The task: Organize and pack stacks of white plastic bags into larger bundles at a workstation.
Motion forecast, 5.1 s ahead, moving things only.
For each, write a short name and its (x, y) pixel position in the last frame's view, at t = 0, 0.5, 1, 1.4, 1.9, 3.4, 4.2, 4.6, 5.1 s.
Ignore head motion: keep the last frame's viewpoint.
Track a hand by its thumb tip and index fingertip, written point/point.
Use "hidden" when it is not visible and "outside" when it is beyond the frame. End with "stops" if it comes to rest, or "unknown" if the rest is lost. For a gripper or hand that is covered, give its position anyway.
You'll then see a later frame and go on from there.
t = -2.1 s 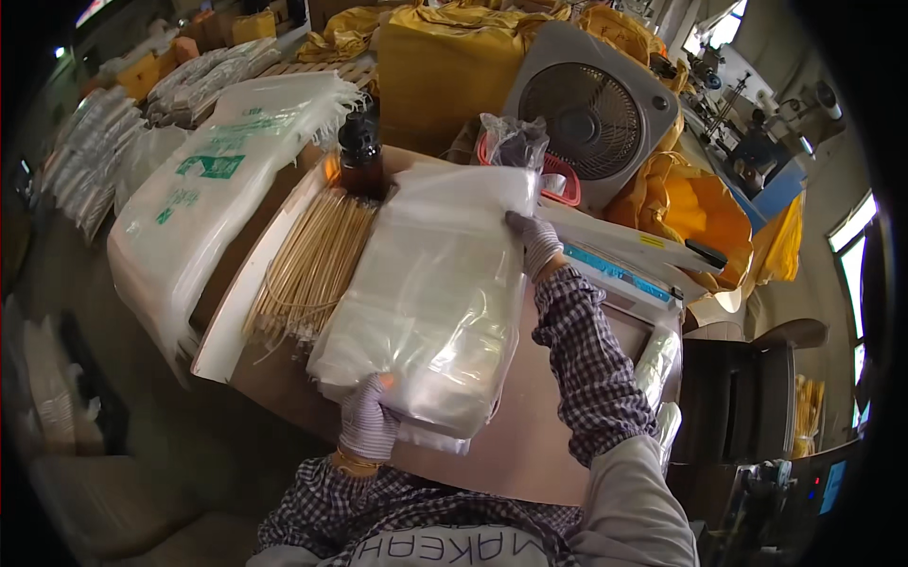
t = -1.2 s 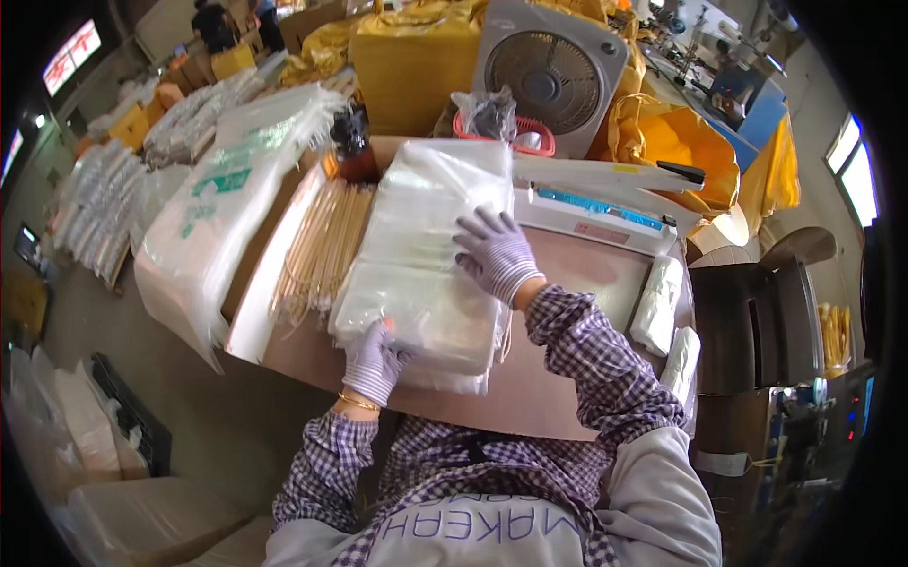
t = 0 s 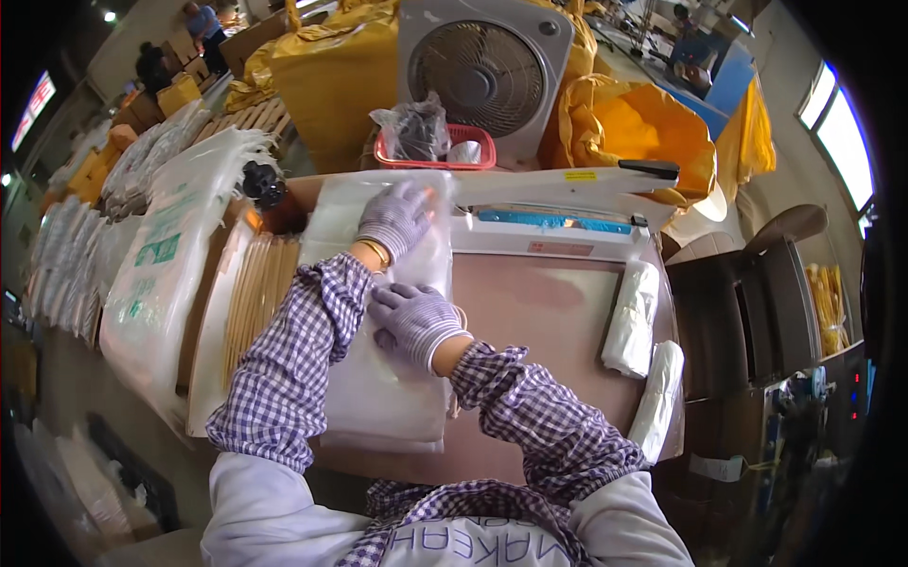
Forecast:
bundle of white plastic bags: (631, 319) (631, 319) (630, 311) (632, 310) (445, 267) (425, 259) (420, 259) (435, 279) (470, 293)
left hand: (430, 219)/(428, 199) (434, 222)/(420, 197) (430, 220)/(417, 191) (467, 261)/(473, 255) (426, 248)/(454, 255) (403, 241)/(426, 236) (407, 252)/(427, 252) (442, 279)/(452, 263) (431, 280)/(447, 272)
right hand: (385, 332)/(380, 310) (386, 344)/(383, 315) (608, 321)/(643, 292) (613, 307)/(632, 288) (462, 261)/(464, 240) (550, 367)/(546, 362) (550, 188)/(538, 172) (450, 295)/(474, 250) (521, 281)/(505, 263)

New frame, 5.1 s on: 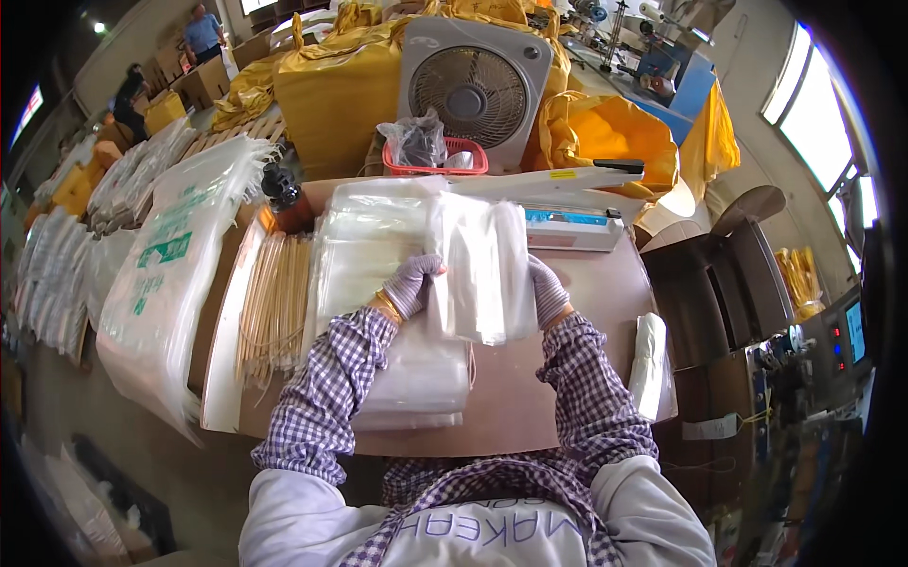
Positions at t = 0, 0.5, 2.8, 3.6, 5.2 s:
bundle of white plastic bags: (482, 269) (467, 276) (544, 280) (622, 250) (445, 278)
left hand: (444, 265)/(456, 260) (440, 265)/(453, 265) (431, 237)/(454, 237) (460, 247)/(474, 276) (398, 185)/(410, 187)
right hand: (519, 265)/(503, 252) (542, 263)/(499, 271) (644, 239)/(632, 233) (658, 205)/(653, 200) (490, 399)/(493, 376)

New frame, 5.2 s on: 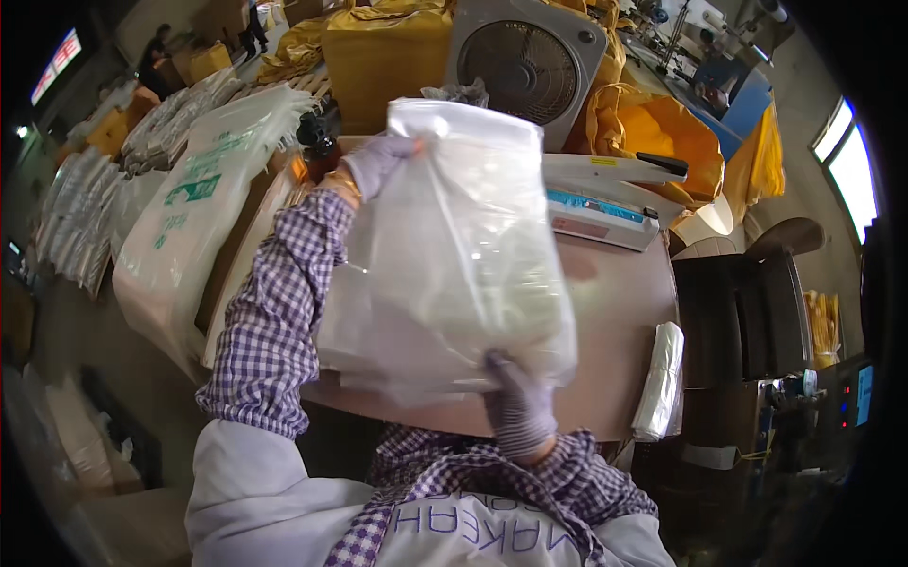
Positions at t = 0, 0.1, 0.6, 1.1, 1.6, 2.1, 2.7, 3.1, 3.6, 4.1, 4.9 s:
bundle of white plastic bags: (465, 248) (425, 249) (414, 274) (396, 264) (418, 273) (418, 272) (409, 275) (405, 273) (408, 260) stops
bundle of white plastic bags: (660, 381) (660, 381) (660, 381) (660, 379) (645, 358) (586, 322) (591, 324) (594, 326) (598, 329) (601, 321) (498, 206)
left hand: (429, 145)/(441, 150) (390, 147)/(396, 151) (389, 159)/(386, 167) (371, 158)/(356, 152) (440, 192)/(441, 176) (441, 198)/(443, 187) (402, 128)/(415, 147) (450, 245)/(453, 234) (448, 267)/(455, 232) (515, 210)/(518, 216) (503, 221)/(511, 201)
right hand: (492, 384)/(499, 360) (430, 343)/(437, 320) (403, 401)/(384, 408) (667, 413)/(695, 404) (637, 355)/(650, 339) (595, 309)/(611, 280) (433, 169)/(429, 166) (407, 147)/(405, 145) (532, 157)/(536, 131) (589, 329)/(622, 302) (516, 219)/(523, 216)

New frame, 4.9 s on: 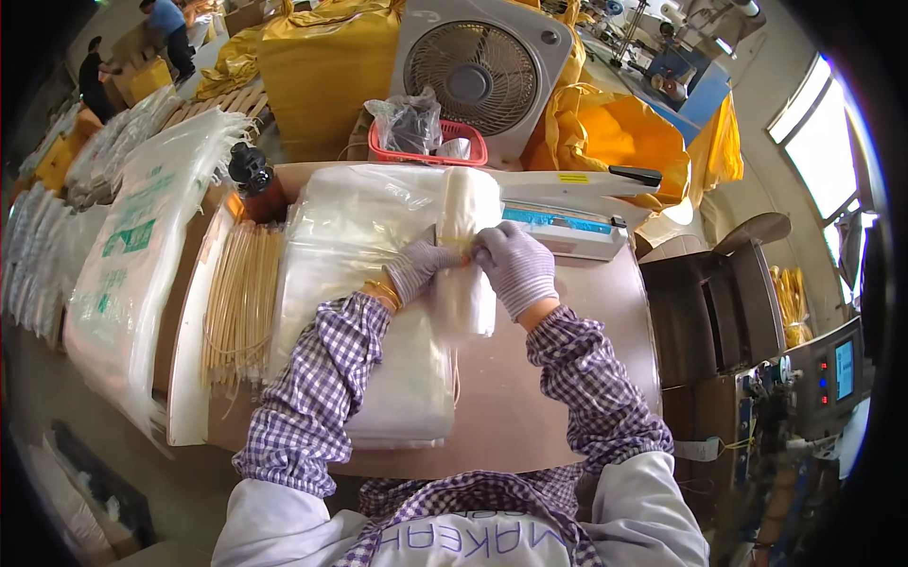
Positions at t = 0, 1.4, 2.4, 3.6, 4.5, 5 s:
bundle of white plastic bags: (467, 252) (475, 250) (477, 285) (489, 283) (484, 287) (470, 254)
left hand: (467, 256)/(472, 230) (466, 278)/(469, 240) (474, 263)/(473, 245) (434, 225)/(451, 234) (435, 227)/(445, 234) (453, 250)/(461, 238)
right hand: (480, 252)/(487, 247) (527, 209)/(521, 199) (469, 294)/(478, 269) (540, 279)/(517, 272) (501, 284)/(498, 264) (496, 239)/(500, 223)

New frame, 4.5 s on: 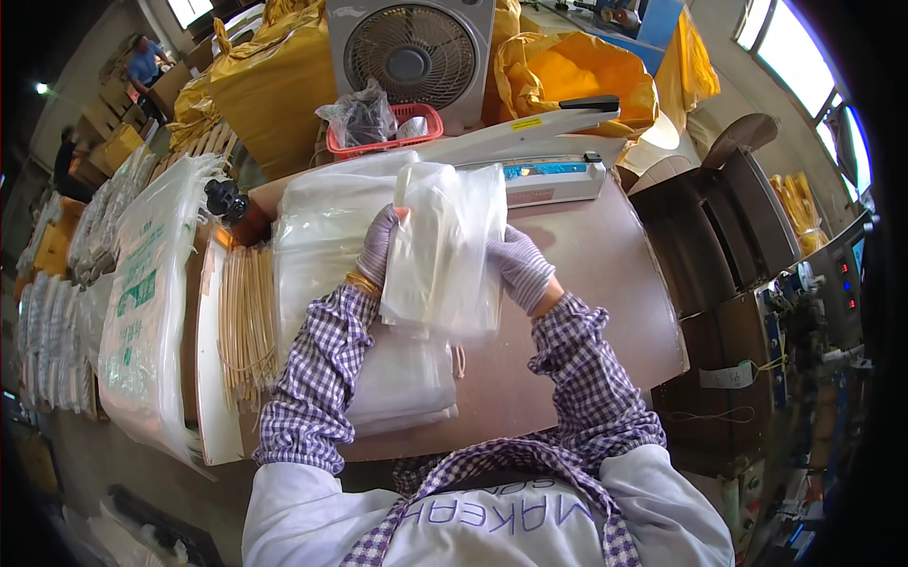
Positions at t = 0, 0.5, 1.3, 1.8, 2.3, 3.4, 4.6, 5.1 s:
bundle of white plastic bags: (445, 251) (426, 220) (561, 170) (445, 144) (466, 164) (576, 229) (548, 346) (562, 355)
left hand: (399, 207)/(413, 211) (423, 224)/(432, 211) (409, 199)/(442, 210) (401, 205)/(426, 189) (438, 227)/(443, 211) (524, 359)/(592, 340) (501, 324)/(507, 321) (512, 330)/(514, 323)
right hand: (472, 245)/(469, 227) (451, 202)/(454, 186) (578, 126)/(571, 124) (472, 72)/(466, 80) (513, 113)/(500, 115) (634, 227)/(620, 212) (569, 379)/(553, 336) (603, 398)/(596, 391)

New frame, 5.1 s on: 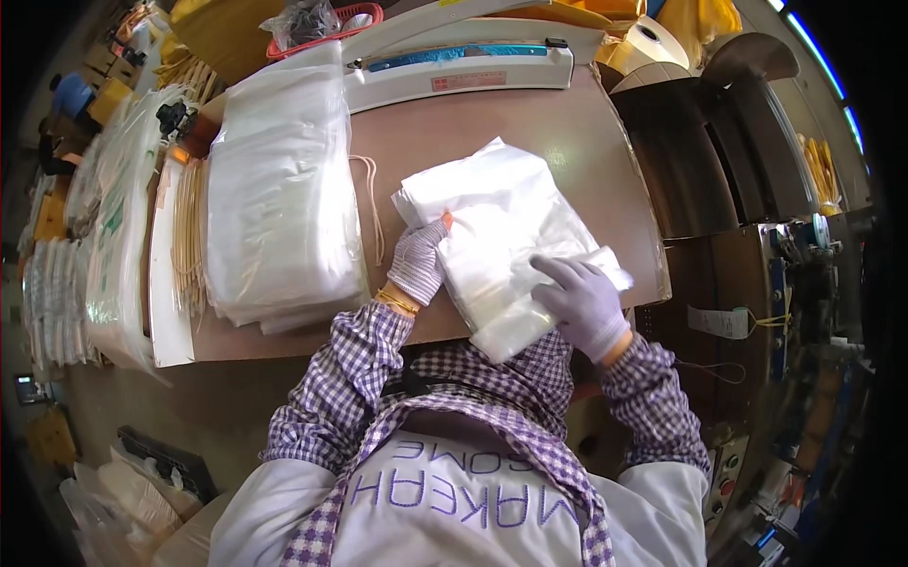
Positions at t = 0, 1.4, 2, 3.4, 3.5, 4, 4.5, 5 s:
bundle of white plastic bags: (504, 248) (509, 263) (596, 279) (273, 203) (272, 197) (263, 199) (276, 201) (270, 206)
left hand: (444, 215)/(452, 210) (408, 192)/(427, 188) (514, 223)/(505, 221) (268, 295)/(290, 281) (268, 290)/(293, 279) (270, 285)/(283, 273) (264, 284)/(279, 273) (266, 278)/(282, 270)
right hand: (554, 307)/(544, 297) (579, 344)/(575, 331) (693, 301)/(687, 288) (280, 84)/(273, 72) (272, 69)/(259, 52) (264, 164)/(262, 124) (278, 96)/(275, 82) (249, 147)/(250, 106)

